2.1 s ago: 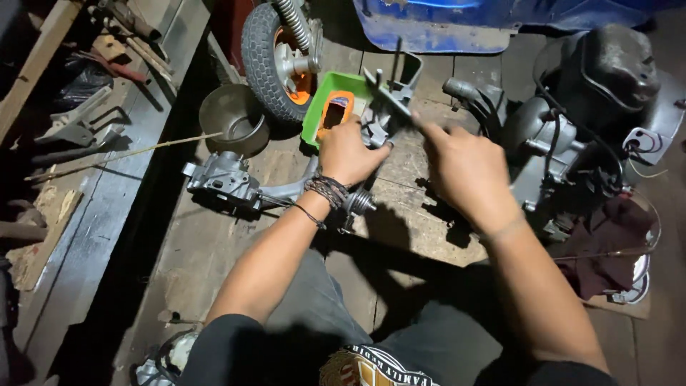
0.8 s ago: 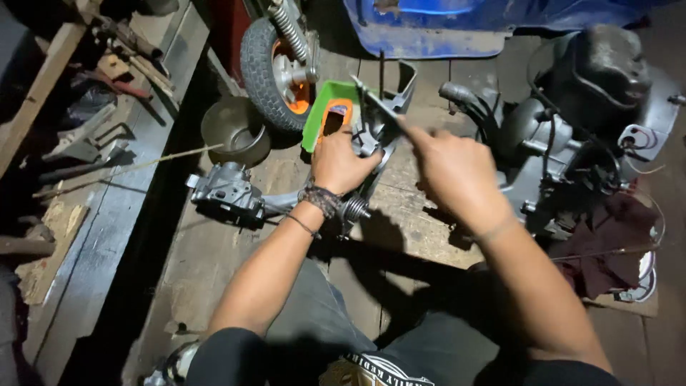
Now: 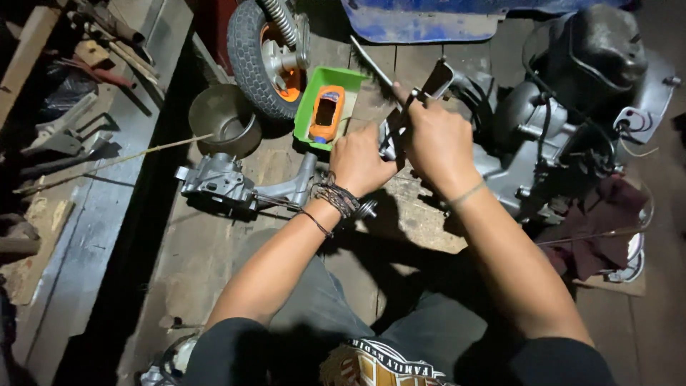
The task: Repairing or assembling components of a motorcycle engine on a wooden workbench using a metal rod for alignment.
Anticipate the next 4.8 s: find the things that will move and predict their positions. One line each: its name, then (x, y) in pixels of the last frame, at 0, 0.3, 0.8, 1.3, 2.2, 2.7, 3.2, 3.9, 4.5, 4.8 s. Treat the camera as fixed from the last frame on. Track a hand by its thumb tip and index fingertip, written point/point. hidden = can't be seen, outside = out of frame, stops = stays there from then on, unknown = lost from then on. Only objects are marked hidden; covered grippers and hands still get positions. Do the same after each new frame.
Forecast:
wire brush with red handle: (390, 83) (430, 74) (396, 83) (405, 103) (482, 96) (472, 104) (392, 94) (393, 88) (404, 114) (417, 100)
gray crankcase half with two long studs: (394, 134) (393, 127) (383, 126) (379, 124) (368, 122) (366, 127) (384, 133) (396, 135) (384, 132) (393, 131)
left hand: (393, 158)/(376, 137) (398, 151)/(374, 131) (389, 145)/(368, 138) (385, 143)/(364, 135) (370, 136)/(341, 134) (363, 140)/(343, 133) (384, 154)/(365, 140) (394, 156)/(376, 144) (388, 150)/(368, 139) (390, 152)/(369, 141)
right hand: (425, 124)/(399, 82) (456, 131)/(441, 82) (424, 125)/(407, 103) (435, 144)/(415, 119) (519, 143)/(501, 100) (501, 143)/(489, 103) (421, 138)/(400, 103) (419, 136)/(405, 105) (438, 157)/(416, 126) (449, 145)/(428, 107)

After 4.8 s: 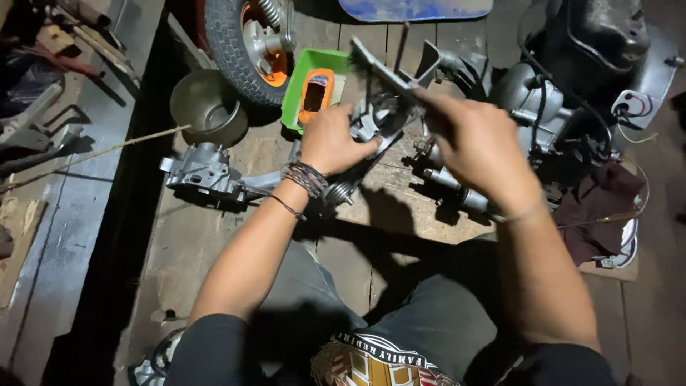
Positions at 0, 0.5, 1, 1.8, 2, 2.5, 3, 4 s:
wire brush with red handle: (402, 86) (385, 85) (398, 91) (393, 92) (390, 70) (404, 71) (426, 105) (376, 74)
gray crankcase half with two long studs: (378, 119) (383, 123) (380, 119) (385, 118) (387, 124) (379, 126) (372, 118) (366, 109)
left hand: (376, 141)/(354, 129) (383, 145)/(361, 131) (378, 140)/(355, 125) (385, 139)/(367, 128) (390, 144)/(365, 129) (377, 142)/(358, 129) (376, 132)/(363, 115) (370, 126)/(346, 118)
right hand: (436, 134)/(413, 92) (415, 130)/(393, 95) (434, 132)/(409, 103) (425, 133)/(405, 104) (420, 122)/(404, 83) (449, 142)/(418, 78) (482, 166)/(443, 108) (407, 114)/(386, 87)

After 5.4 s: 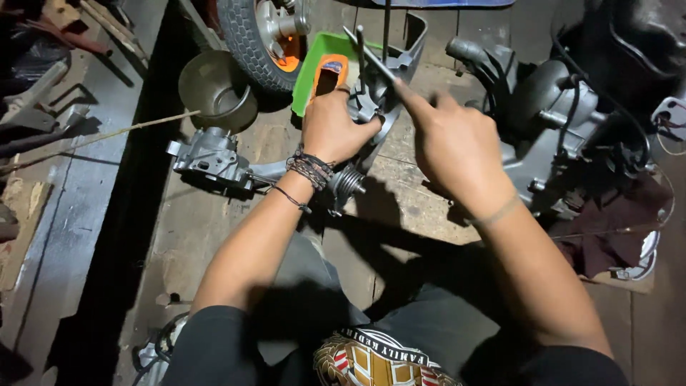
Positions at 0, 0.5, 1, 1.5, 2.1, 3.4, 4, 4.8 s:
wire brush with red handle: (390, 76) (405, 92) (406, 67) (416, 88) (417, 79) (408, 64) (417, 56) (408, 80)
gray crankcase half with two long studs: (374, 105) (370, 104) (383, 105) (385, 105) (387, 105) (389, 109) (404, 116) (379, 106)
left hand: (378, 119)/(355, 113) (377, 113)/(353, 113) (386, 121)/(362, 113) (392, 120)/(363, 111) (399, 122)/(371, 115) (396, 133)/(373, 115) (405, 140)/(383, 118) (385, 122)/(355, 121)
right hand: (432, 123)/(398, 79) (455, 146)/(419, 93) (439, 114)/(423, 94) (462, 136)/(428, 87) (454, 144)/(429, 80) (451, 126)/(414, 68) (446, 107)/(419, 56) (470, 136)/(420, 82)

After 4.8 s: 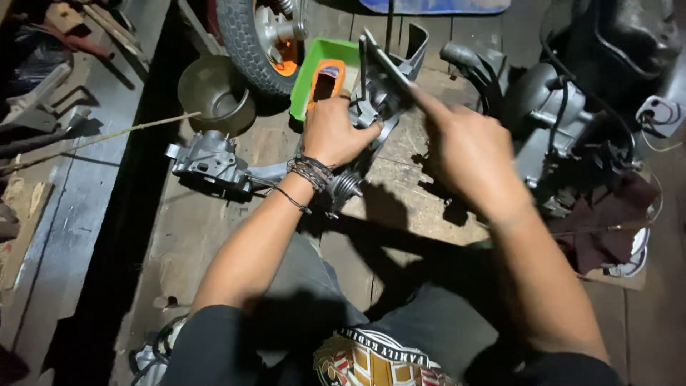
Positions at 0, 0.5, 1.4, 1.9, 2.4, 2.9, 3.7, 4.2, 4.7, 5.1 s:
wire brush with red handle: (403, 80) (450, 62) (417, 46) (472, 105) (401, 70) (405, 63) (392, 53) (410, 61) (445, 58) (442, 70)
gray crankcase half with two long studs: (375, 107) (373, 107) (395, 112) (387, 111) (389, 114) (394, 120) (388, 117) (388, 113) (381, 117) (397, 122)
left hand: (381, 122)/(352, 121) (375, 122)/(342, 122) (397, 134)/(371, 123) (391, 129)/(365, 118) (391, 132)/(366, 121) (396, 138)/(374, 119) (391, 132)/(366, 120) (388, 132)/(366, 120) (379, 134)/(361, 113) (400, 140)/(376, 127)
right hand: (464, 134)/(415, 83) (466, 127)/(461, 65) (439, 99)/(423, 49) (524, 156)/(487, 107) (441, 127)/(412, 71) (439, 119)/(415, 70) (432, 107)/(403, 59) (450, 131)/(423, 70) (461, 114)/(454, 60) (477, 135)/(452, 76)

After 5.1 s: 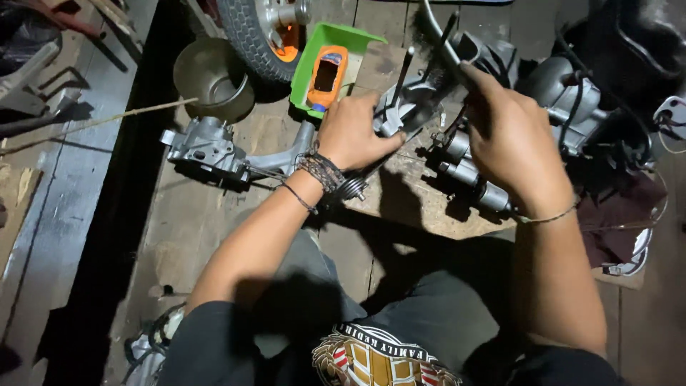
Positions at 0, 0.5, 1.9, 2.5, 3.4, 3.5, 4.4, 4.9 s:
wire brush with red handle: (456, 58) (440, 45) (537, 39) (587, 47) (630, 70) (634, 72) (610, 67) (566, 44)
gray crankcase half with two long studs: (404, 113) (402, 103) (394, 103) (441, 77) (471, 83) (474, 88) (495, 107) (466, 111)
left hand: (407, 131)/(381, 117) (403, 126)/(372, 112) (392, 119)/(374, 86) (434, 91)/(422, 76) (464, 103)/(432, 89) (466, 108)/(439, 92) (486, 132)/(451, 107) (462, 151)/(429, 80)
right hand: (489, 129)/(466, 66) (462, 111)/(447, 49) (517, 59)/(550, 16) (564, 69)/(598, 27) (606, 87)/(648, 57) (611, 89)/(649, 58) (567, 72)/(668, 47) (544, 43)/(569, 33)

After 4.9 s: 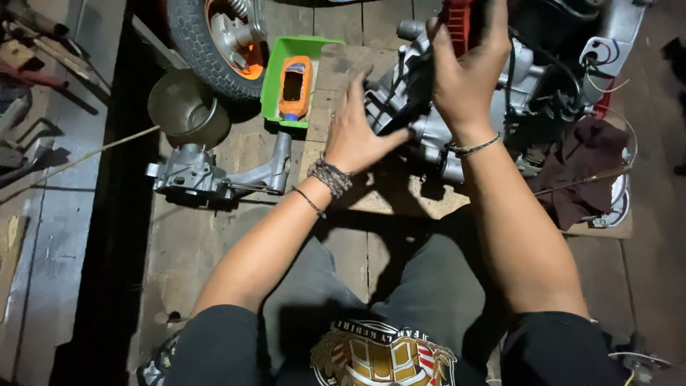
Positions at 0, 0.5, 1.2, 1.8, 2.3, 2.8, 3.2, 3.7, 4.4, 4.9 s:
wire brush with red handle: (459, 13) outside (466, 48) (402, 8) (402, 3) (412, 40) (458, 48) (404, 34) (389, 21) (394, 16)
gray crankcase half with two long studs: (405, 94) (406, 74) (400, 60) (399, 64) (399, 65) (398, 62) (397, 62) (402, 62) (407, 59) (397, 58)
left hand: (410, 133)/(366, 71) (398, 113)/(370, 82) (392, 101)/(361, 92) (391, 100)/(363, 82) (393, 98)/(364, 86) (390, 94)/(363, 77) (391, 93)/(358, 71) (389, 100)/(368, 83) (382, 107)/(363, 88) (386, 94)/(364, 71)
right hand: (440, 17)/(457, 3) (440, 15)/outside (488, 125)/(479, 58) (451, 64)/(415, 9) (443, 56)/(413, 8) (478, 109)/(422, 42) (521, 117)/(476, 48) (454, 79)/(418, 38) (431, 82)/(405, 35) (451, 76)/(407, 19)

